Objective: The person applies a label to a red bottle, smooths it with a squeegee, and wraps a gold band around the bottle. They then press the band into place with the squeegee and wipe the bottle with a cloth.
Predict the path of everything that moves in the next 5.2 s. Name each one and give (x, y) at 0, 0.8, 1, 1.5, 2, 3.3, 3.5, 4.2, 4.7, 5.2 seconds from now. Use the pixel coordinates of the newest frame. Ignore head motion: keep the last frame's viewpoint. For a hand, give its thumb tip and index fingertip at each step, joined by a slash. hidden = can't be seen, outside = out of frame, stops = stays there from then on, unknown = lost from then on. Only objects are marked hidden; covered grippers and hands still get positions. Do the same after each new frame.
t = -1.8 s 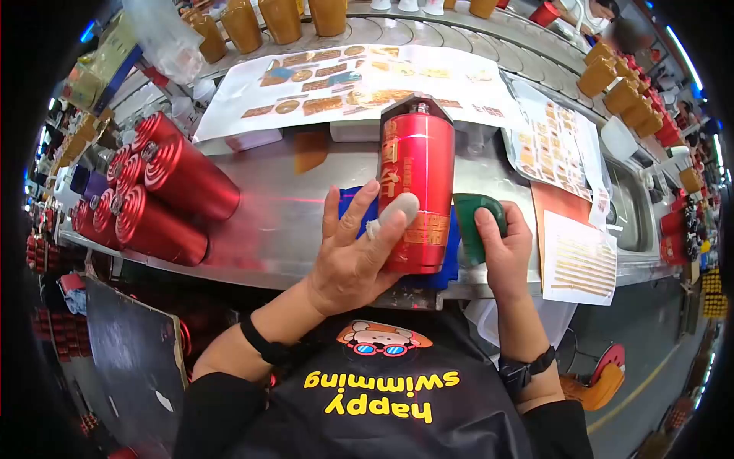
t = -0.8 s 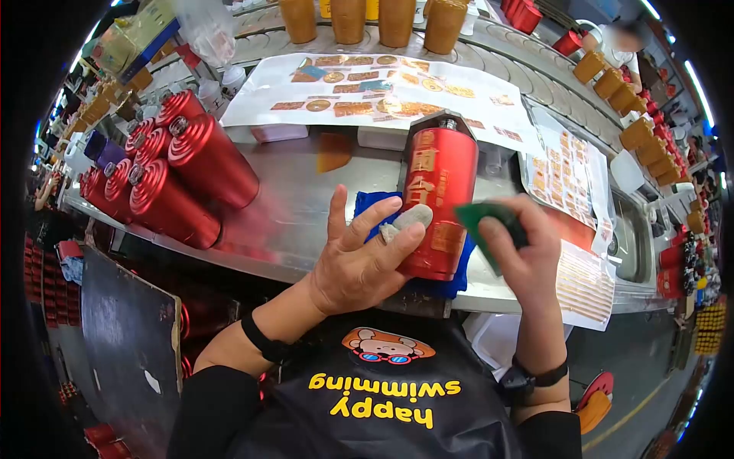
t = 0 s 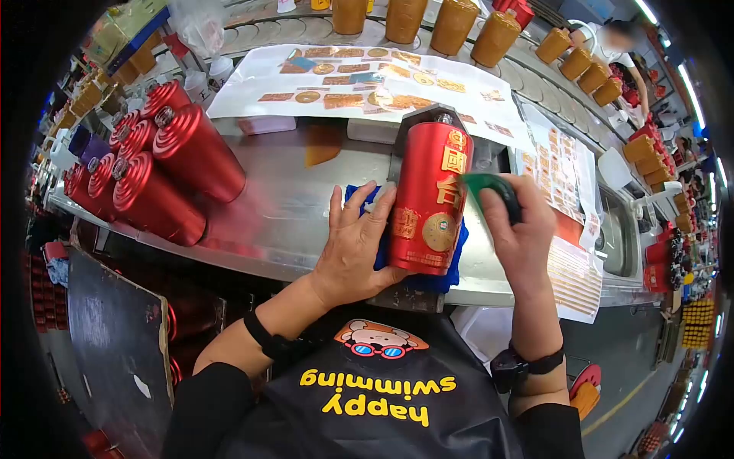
red bottle with gold lettering: (431, 195) (431, 195) (433, 194) (433, 193) (432, 193) (435, 193) (435, 193) (433, 194) (438, 193) (448, 191)
green squeegee: (489, 199) (488, 239) (439, 288) (460, 262) (467, 233) (492, 248) (501, 241) hidden hidden hidden
rectangular gold label: (405, 223) (405, 223) (405, 223) (405, 223) (437, 228) (436, 230) (436, 229) (427, 228) (419, 226) (421, 225)
left hand: (411, 268)/(393, 189) (416, 271)/(398, 188) (419, 271)/(397, 185) (422, 273)/(400, 186) (418, 272)/(403, 191) (409, 227)/(397, 218) (426, 227)/(397, 224) (389, 232)/(384, 216) (402, 226)/(388, 231) (451, 240)/(442, 234)
right hand: (478, 208)/(483, 190) (479, 235)/(487, 225) (445, 285)/(442, 260) (458, 260)/(461, 241) (463, 227)/(467, 221) (492, 233)/(492, 228) (498, 238)/(500, 216) (436, 276)/(465, 215) stops

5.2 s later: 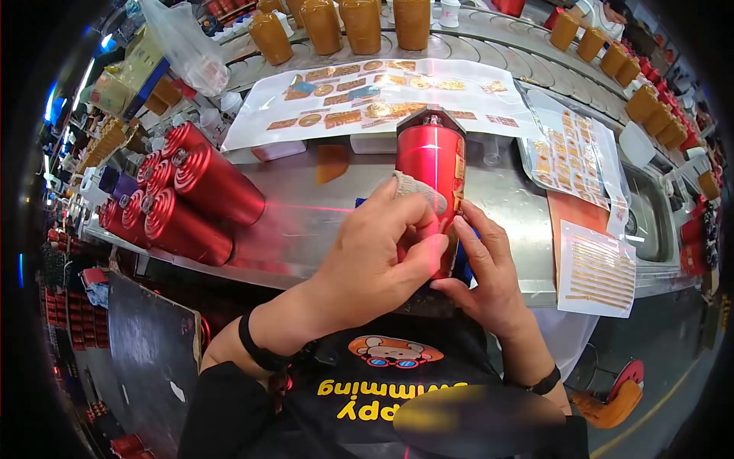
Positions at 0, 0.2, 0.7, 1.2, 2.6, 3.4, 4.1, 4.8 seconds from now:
left hand: (432, 243)/(423, 237) (426, 235)/(416, 236) (393, 235)/(383, 238) (389, 235)/(382, 235) (387, 236)/(376, 239) (389, 235)/(378, 239) stops
right hand: (435, 283)/(457, 216) (450, 270)/(469, 214) (433, 272)/(422, 233) (443, 266)/(444, 229) (434, 235)/(470, 181) (454, 220)/(467, 184) unknown

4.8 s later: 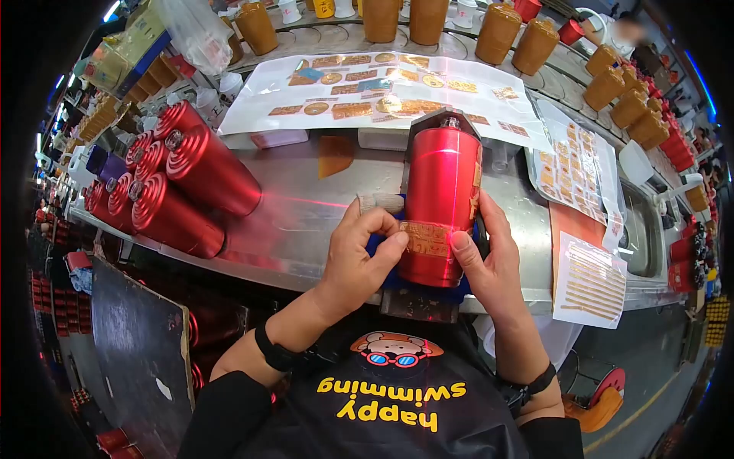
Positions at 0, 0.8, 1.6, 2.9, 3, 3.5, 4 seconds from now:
green squeegee: (485, 241) (485, 241) (485, 241) (485, 241) (499, 241) (492, 264) (482, 268)
rectangular gold label: (425, 239) (426, 239) (423, 241) (425, 247) (425, 247) (425, 247) (439, 244)
left hand: (399, 238)/(391, 238) (404, 222)/(397, 228) (407, 220)/(399, 230) (418, 278)/(399, 213) (415, 279)/(400, 213) (409, 237)/(403, 199) (413, 247)/(403, 196)

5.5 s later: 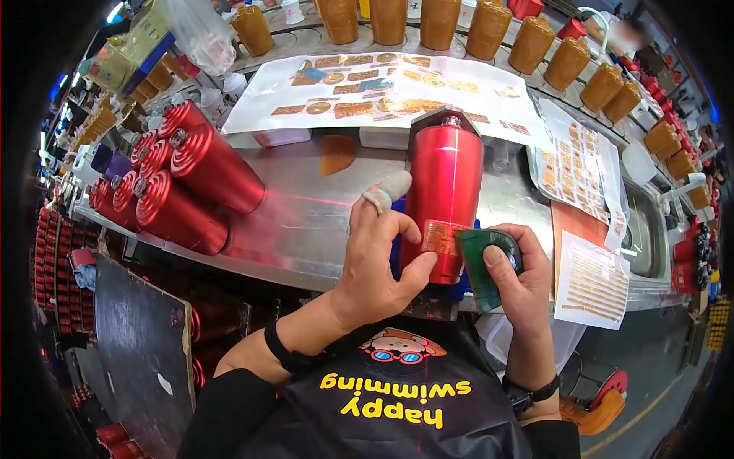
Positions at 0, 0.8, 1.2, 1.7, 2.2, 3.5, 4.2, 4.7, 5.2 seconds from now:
green squeegee: (485, 262) (484, 260) (488, 259) hidden hidden (496, 250) (484, 251) (513, 263) (463, 244)
left hand: (423, 250)/(410, 244) (423, 230)/(409, 230) (434, 232)/(416, 225) (432, 238)/(417, 229) (414, 236)/(406, 227) (422, 280)/(411, 228) (429, 289)/(451, 253) (436, 275)/(466, 273) (420, 277)/(402, 217)
right hand: (485, 248)/(490, 234) (485, 248)/(488, 234) (490, 245)/(495, 230) (457, 229)/(457, 217) (475, 224)/(471, 204) (493, 231)/(498, 219) (490, 234)/(493, 225) (517, 247)/(519, 238) (466, 226)/(471, 209)

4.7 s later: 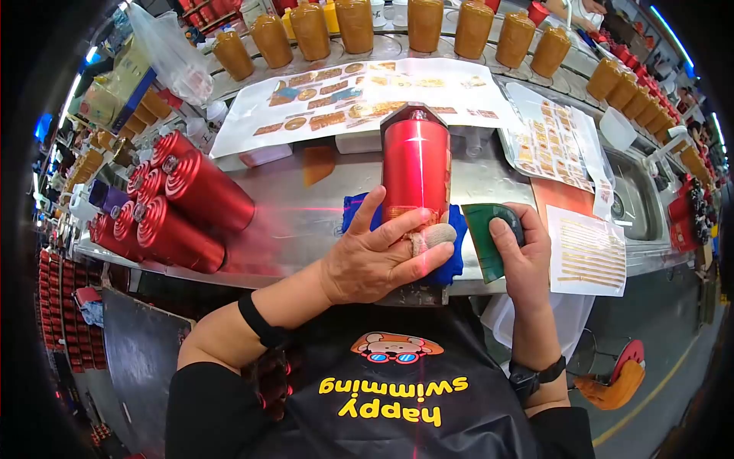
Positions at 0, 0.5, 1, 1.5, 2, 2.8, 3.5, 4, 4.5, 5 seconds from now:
green squeegee: (489, 235) (431, 218) (477, 207) (469, 239) (479, 229) (457, 215) (451, 273) (471, 255) (461, 258) hidden
left hand: (419, 260)/(445, 252) (404, 264)/(377, 208) (410, 269)/(379, 204) (419, 290)/(409, 223) (428, 164)/(443, 132) (417, 270)/(388, 195) (419, 268)/(391, 193) (420, 267)/(387, 193) (392, 281)/(387, 241) (417, 259)/(429, 225)
right hand: (492, 221)/(494, 213) (435, 206)/(438, 190) (459, 227)/(462, 208) (461, 253)/(463, 233) (475, 229)/(476, 218) (460, 241)/(453, 214) (445, 278)/(446, 257) (463, 251)/(467, 246) (455, 251)/(459, 248) (588, 254)/(579, 238)

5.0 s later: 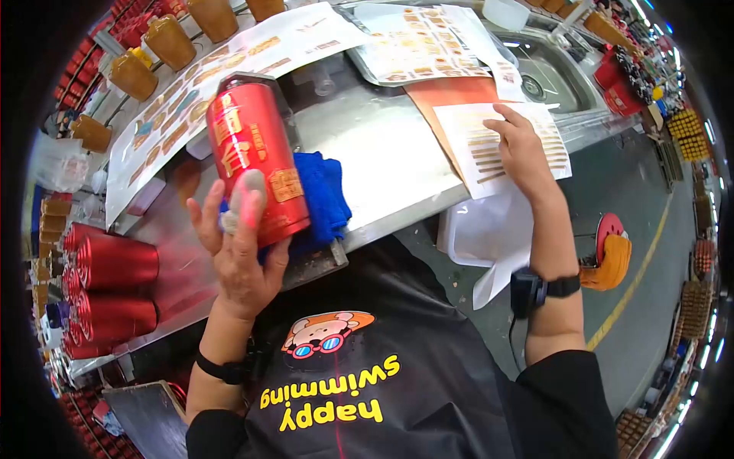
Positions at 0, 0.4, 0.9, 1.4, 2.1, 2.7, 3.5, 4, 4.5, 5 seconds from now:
red bottle with gold lettering: (258, 161) (259, 162) (256, 163) (249, 163) (238, 166) (235, 169) stops
thin gold band strip: (522, 171) (535, 170) (535, 168) (346, 211) (255, 233) (261, 238) (263, 238) (261, 239) (266, 238) (260, 244)
left hand: (280, 233)/(258, 194) (276, 235)/(233, 194) (266, 238)/(221, 201) (269, 251)/(229, 206) (233, 243)/(236, 241) (245, 247)/(242, 247) (247, 245)/(242, 243) (246, 247)/(237, 245) (249, 242)/(239, 240) (247, 254)/(245, 247)
right hand: (505, 141)/(487, 127) (521, 189)/(514, 176) (508, 183)/(511, 178) (381, 208)/(384, 204) (278, 236)/(286, 224) (284, 232)/(293, 222) (289, 229)/(299, 222) (287, 232)/(300, 224) (289, 233)/(303, 227) (288, 235)/(297, 227)

